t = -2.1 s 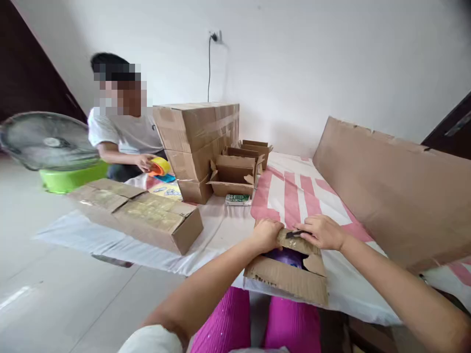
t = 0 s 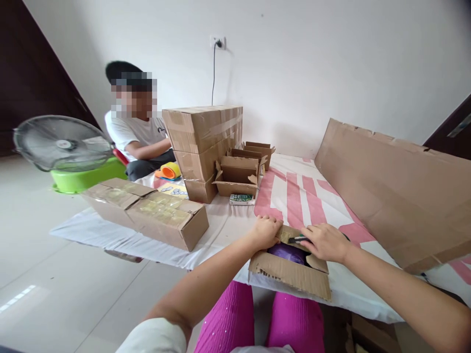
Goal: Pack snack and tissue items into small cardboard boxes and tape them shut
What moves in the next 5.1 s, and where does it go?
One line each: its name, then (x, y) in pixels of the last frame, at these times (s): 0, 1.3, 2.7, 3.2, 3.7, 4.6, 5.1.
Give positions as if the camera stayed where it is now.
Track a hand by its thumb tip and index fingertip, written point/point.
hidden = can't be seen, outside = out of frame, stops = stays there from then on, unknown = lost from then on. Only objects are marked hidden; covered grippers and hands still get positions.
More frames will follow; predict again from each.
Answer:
small taped cardboard box: (291, 266) (289, 259) (285, 256) (285, 257) (286, 259) (284, 257) (282, 260)
green utility knife: (300, 239) (308, 230) (303, 229) (303, 232) (303, 234) (300, 233) (295, 230)
left hand: (279, 242)/(281, 224) (291, 237)/(289, 240) (280, 233)/(278, 236) (272, 226)/(276, 229) (283, 229)/(282, 230) (266, 225)/(268, 229) (267, 226)/(266, 229)
right hand: (300, 244)/(302, 241) (305, 243)/(305, 229) (302, 245)/(300, 229) (303, 243)/(299, 228) (304, 244)/(300, 229) (303, 244)/(299, 229) (285, 233)/(289, 227)

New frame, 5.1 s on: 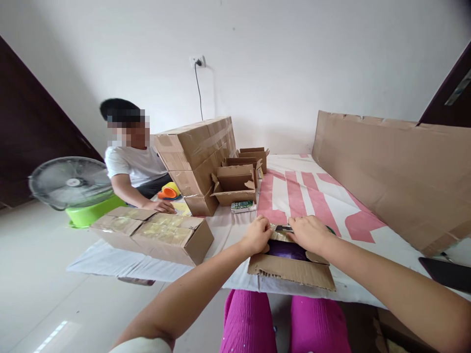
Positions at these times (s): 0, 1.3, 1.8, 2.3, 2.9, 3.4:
green utility knife: (296, 229) hidden hidden (417, 302) (348, 299) (348, 299)
left hand: (269, 230)/(268, 233) (286, 320)/(290, 327) (280, 312)/(286, 314) (236, 264)/(240, 262) (276, 305)/(280, 286) (258, 286)/(264, 278)

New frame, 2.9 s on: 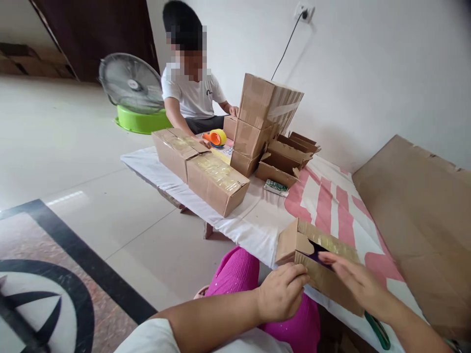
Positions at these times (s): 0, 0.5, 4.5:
small taped cardboard box: (318, 265) (321, 262) (284, 211)
purple tissue pack: (318, 254) (318, 254) (301, 263)
left hand: (300, 291)/(312, 279) (296, 268)/(305, 266) (291, 278)/(284, 245)
right hand: (338, 265)/(327, 256) (322, 254)/(321, 226) (299, 272)/(310, 255)

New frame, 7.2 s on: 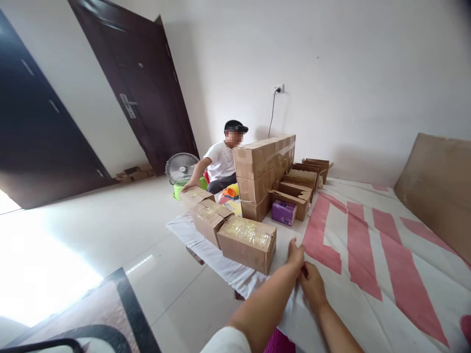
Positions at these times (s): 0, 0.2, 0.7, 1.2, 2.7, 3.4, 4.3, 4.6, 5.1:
small taped cardboard box: (247, 242) (247, 242) (270, 249) (332, 290) (333, 288) (334, 288) (332, 294) (334, 294) (338, 294)
green utility knife: outside outside outside outside outside outside (347, 261) (367, 274) (421, 311)
right hand: (300, 268)/(296, 267) (297, 268)/(297, 265) (285, 279)/(296, 254) (343, 329)/(370, 327) (351, 336)/(369, 329) outside (331, 258)/(321, 254) (354, 270)/(340, 268) (410, 303)/(383, 298)

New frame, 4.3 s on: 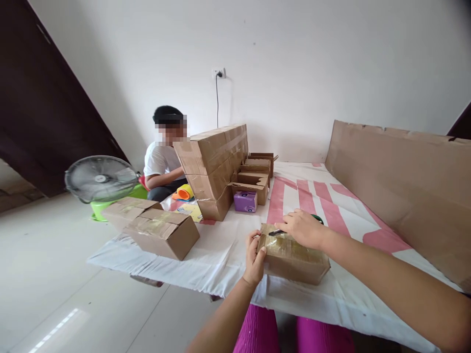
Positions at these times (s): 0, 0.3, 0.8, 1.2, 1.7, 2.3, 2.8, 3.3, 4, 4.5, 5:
small taped cardboard box: (293, 257) (294, 256) (296, 255) (295, 257) (296, 257) (298, 266) (303, 266) (307, 269) (308, 271) (303, 266) (302, 259)
green utility knife: (298, 227) (312, 231) (344, 243) (307, 233) (332, 242) (350, 274) (360, 285) (377, 304) stops
left hand: (263, 247)/(267, 240) (263, 247)/(266, 239) (265, 244)/(268, 237) (265, 244)/(268, 236) (266, 243)/(269, 235) (260, 272)/(270, 264) (272, 293)/(282, 279) (264, 290)/(271, 279) (308, 278)/(300, 274) (278, 272)/(269, 247) (277, 283)/(272, 279)
right hand: (288, 229)/(281, 229) (305, 232)/(296, 234) (338, 240)/(324, 244) (308, 235)/(299, 232) (340, 242)/(326, 237) (351, 271)/(346, 262) (291, 276)/(297, 265) (317, 246)/(314, 228) (316, 251)/(315, 231) (313, 274)/(305, 251) (312, 277)/(303, 260)

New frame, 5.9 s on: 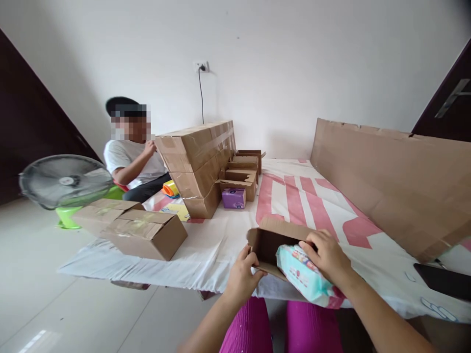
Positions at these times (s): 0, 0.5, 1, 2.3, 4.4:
small taped cardboard box: (281, 249) (290, 249) (232, 209) (230, 211) (236, 190)
pink and teal wet wipes pack: (308, 277) (302, 274) (338, 265) (313, 176) (236, 211)
left hand: (261, 271)/(259, 270) (260, 270)/(258, 268) (214, 217)/(213, 214) (289, 185)/(276, 170) (233, 219)/(225, 207)
right hand: (302, 241)/(310, 250) (309, 281)/(299, 259) (337, 272)/(340, 252) (318, 190)/(326, 174) unknown

